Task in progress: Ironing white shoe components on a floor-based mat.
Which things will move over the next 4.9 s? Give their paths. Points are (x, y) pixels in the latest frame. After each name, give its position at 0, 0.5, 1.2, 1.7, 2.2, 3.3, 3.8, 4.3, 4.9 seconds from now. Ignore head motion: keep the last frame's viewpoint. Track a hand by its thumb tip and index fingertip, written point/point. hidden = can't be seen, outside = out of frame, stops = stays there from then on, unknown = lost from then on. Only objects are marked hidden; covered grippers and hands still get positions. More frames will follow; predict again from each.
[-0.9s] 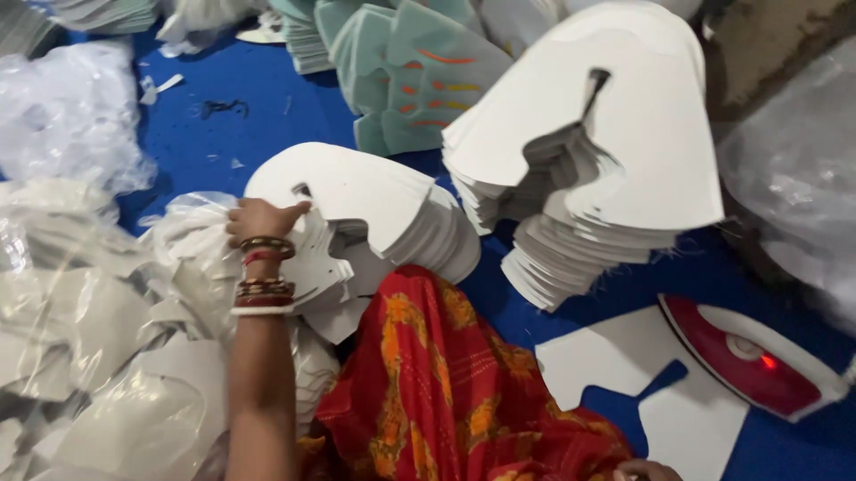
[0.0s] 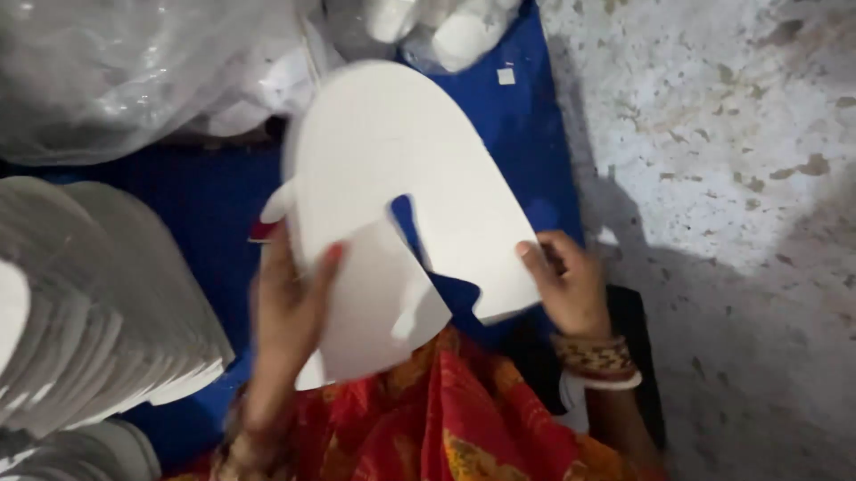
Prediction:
white U-shaped shoe upper: (395, 194) (470, 204) stops
small white curved fabric strip: hidden hidden (582, 352) (580, 345) (592, 341) (545, 296) (553, 291) (476, 242) (464, 230)
left hand: (332, 256)/(304, 225) (432, 252)/(413, 211) (432, 274)/(417, 235) (462, 276)/(453, 236) (504, 298)/(512, 275) (536, 311)/(539, 299) (516, 299)/(520, 286) (443, 228)/(445, 215) (433, 223)/(434, 206)
right hand: (518, 250)/(525, 243) (545, 237)/(552, 238) (581, 374)/(596, 362) (573, 340)/(596, 336) (622, 328)/(627, 322) (560, 326)/(561, 296) (574, 321)/(568, 307) (505, 250)/(503, 241) (489, 261)/(488, 242)

